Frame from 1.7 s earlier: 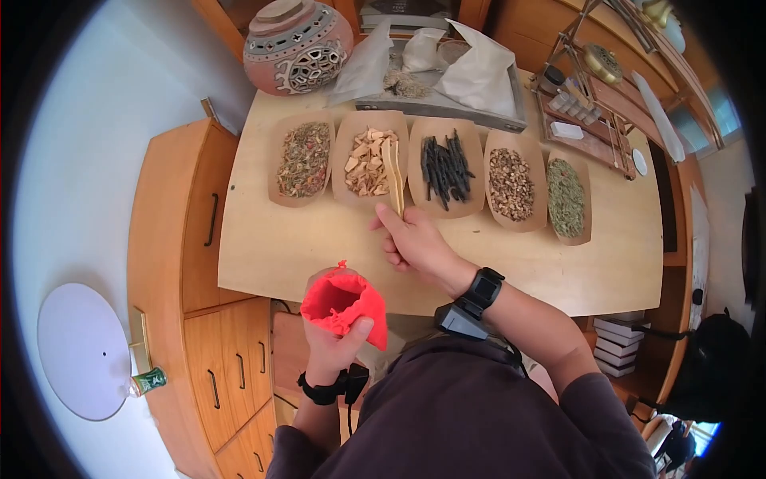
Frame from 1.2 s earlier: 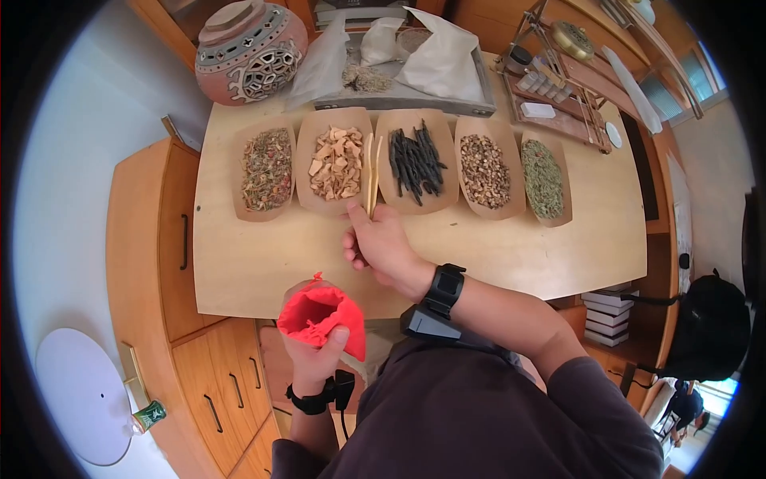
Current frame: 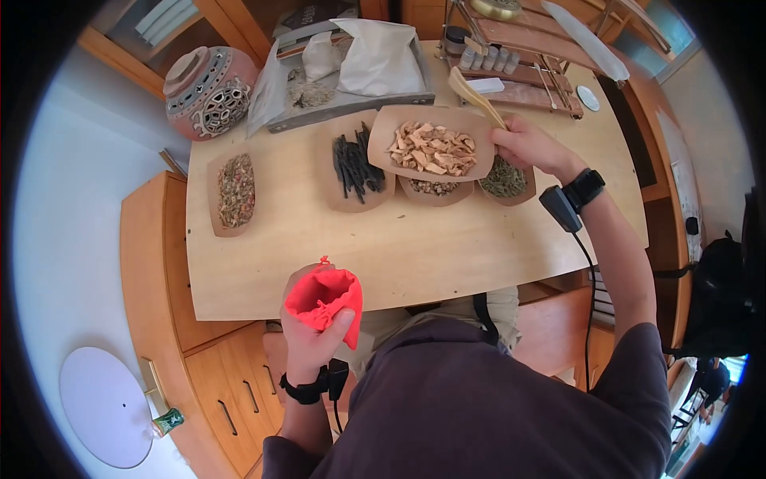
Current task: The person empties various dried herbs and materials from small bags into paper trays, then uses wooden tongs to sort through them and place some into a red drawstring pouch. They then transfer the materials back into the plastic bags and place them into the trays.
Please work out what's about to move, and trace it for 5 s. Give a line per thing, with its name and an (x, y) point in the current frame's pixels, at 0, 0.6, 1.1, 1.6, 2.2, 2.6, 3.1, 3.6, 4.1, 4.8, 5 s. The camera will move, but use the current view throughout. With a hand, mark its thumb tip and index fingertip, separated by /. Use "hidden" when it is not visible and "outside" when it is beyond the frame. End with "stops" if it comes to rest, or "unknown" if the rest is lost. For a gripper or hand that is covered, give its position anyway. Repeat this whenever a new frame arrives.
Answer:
red drawstring pouch: (326, 299) (362, 249) (388, 217) (400, 209) (390, 223) (384, 223) (381, 222) (391, 220) (381, 223) stops
wooden tongs: (479, 99) (481, 124) (470, 150) (486, 133) (480, 149) (490, 172) (479, 166) (464, 201) (472, 166) (474, 152) (466, 186)
left hand: (352, 312)/(323, 267) (393, 261)/(361, 213) (391, 238)/(389, 212) (385, 238)/(398, 222) (383, 253)/(394, 239) (378, 256)/(386, 239) (378, 255)/(382, 238) (387, 252)/(397, 233) (381, 258)/(388, 239) stops
right hand: (487, 136)/(496, 146) (511, 138)/(510, 140) (495, 158)/(488, 144) (509, 150)/(500, 137) (506, 174)/(498, 151) (520, 179)/(509, 164) (510, 174)/(501, 160) (510, 207)/(500, 186) (497, 176)/(493, 158) (494, 165)/(492, 151) (496, 196)/(491, 182)

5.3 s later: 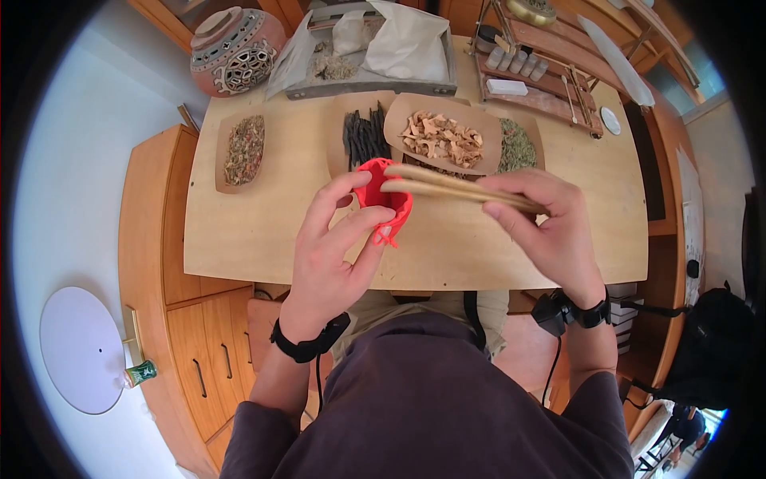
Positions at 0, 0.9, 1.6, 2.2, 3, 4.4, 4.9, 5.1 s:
wooden tongs: (461, 189) (489, 142) (475, 174) (509, 132) (489, 147) (491, 128) (453, 197) (495, 147)
right hand: (492, 207)/(488, 189) (511, 157)/(510, 145) (515, 192)/(512, 173) (521, 150)/(523, 136) (518, 165)/(514, 149) (511, 144)/(509, 133) (482, 209)/(477, 187) (514, 167)/(513, 153)

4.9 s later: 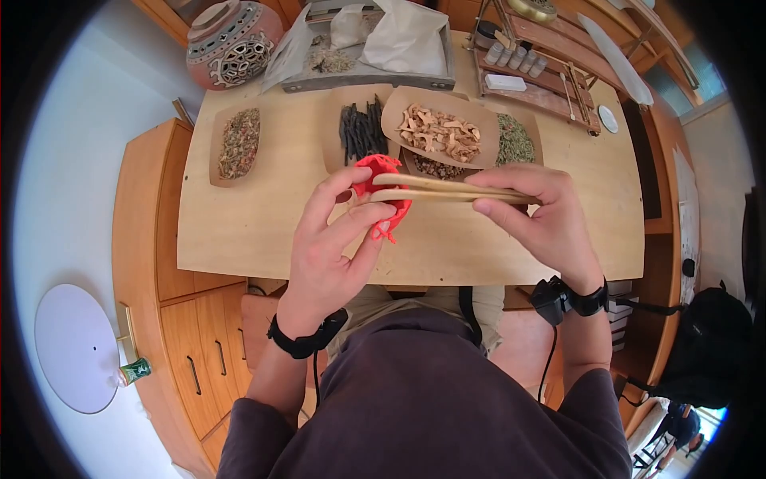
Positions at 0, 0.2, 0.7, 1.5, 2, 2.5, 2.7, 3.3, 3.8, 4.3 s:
wooden tongs: (452, 190) (494, 142) (499, 158) (495, 159) (496, 168) (513, 145) (524, 160) (505, 162) (499, 157) (487, 161)
right hand: (482, 203)/(477, 181) (513, 161)/(513, 147) (518, 166)/(518, 159) (515, 171)/(513, 164) (514, 181)/(510, 163) (524, 158)/(524, 148) (539, 168)/(540, 160) (523, 176)/(522, 164) (516, 172)/(515, 159) (508, 175)/(504, 155)

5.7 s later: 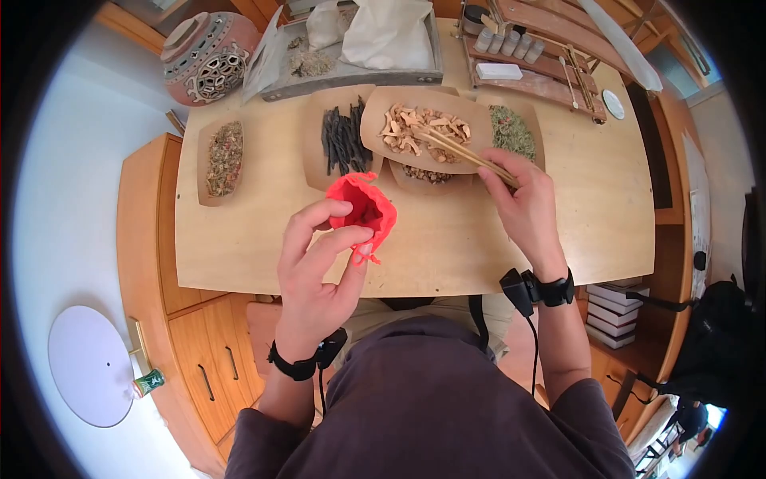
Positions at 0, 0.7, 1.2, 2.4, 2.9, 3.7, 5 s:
red drawstring pouch: (363, 213) (379, 241) (378, 235) (370, 226) stops
wooden tongs: (467, 153) (456, 263) (493, 178) (479, 150) (443, 229) (451, 121) (480, 164)
left hand: (360, 248)/(366, 233) (376, 274)/(386, 263) (372, 270)/(380, 257) (363, 260)/(372, 246) (366, 257)/(375, 242) (362, 265)/(368, 252) (364, 264)/(373, 249)
right hand: (486, 171)/(486, 156) (491, 282)/(487, 258) (513, 208)/(518, 183) (498, 171)/(496, 153) (473, 249)/(468, 224) (473, 133)/(472, 112) (509, 182)/(501, 165)

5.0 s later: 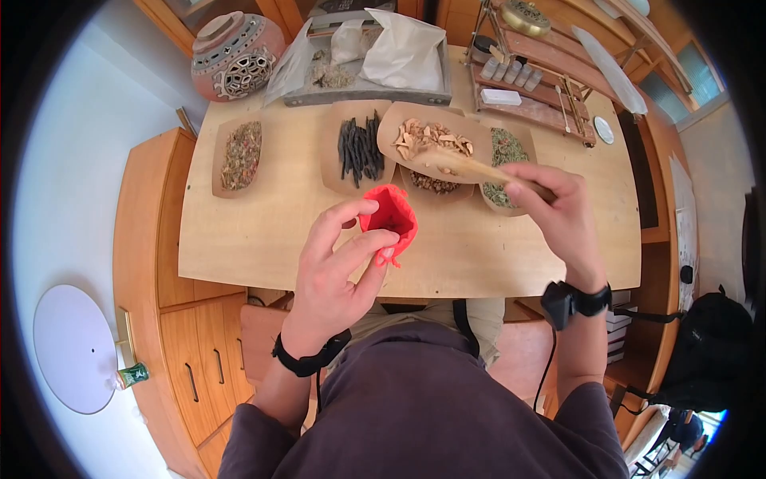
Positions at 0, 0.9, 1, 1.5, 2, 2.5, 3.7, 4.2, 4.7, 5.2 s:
wooden tongs: (485, 172) (460, 130) (456, 128) (450, 127) (460, 194) (465, 153) (472, 154) (466, 211) (507, 160) (490, 161)
right hand: (509, 188)/(502, 174) (481, 140)/(474, 122) (475, 139)/(469, 120) (471, 134)/(465, 118) (500, 204)/(490, 184) (489, 169)/(485, 149) (497, 173)/(494, 158) (497, 231)/(495, 207) (526, 172)/(529, 167) (511, 173)/(510, 170)

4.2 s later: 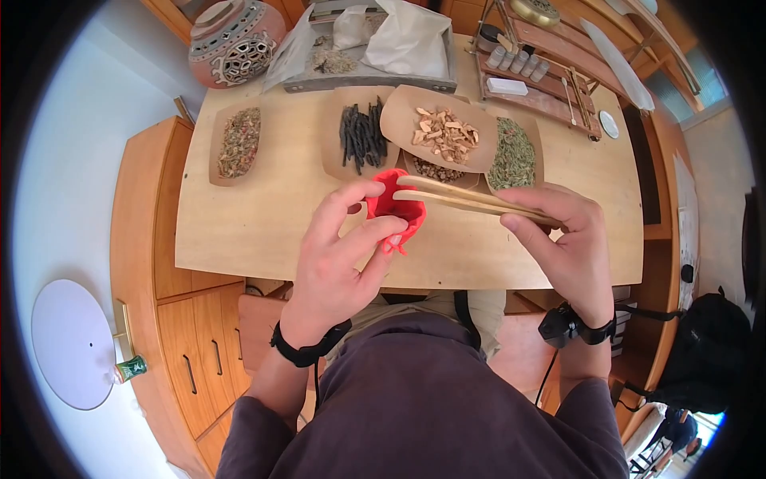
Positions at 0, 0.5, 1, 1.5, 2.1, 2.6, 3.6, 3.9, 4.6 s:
wooden tongs: (474, 200) (514, 149) (496, 151) (484, 157) (481, 168) (466, 178) (482, 163) (480, 157) (478, 167)
right hand: (507, 221)/(504, 196) (533, 162)/(536, 157) (517, 163)/(516, 160) (506, 168)/(502, 163) (518, 186)/(507, 179) (503, 199)/(494, 180) (506, 180)/(503, 163) (509, 176)/(505, 161) (512, 189)/(503, 175)

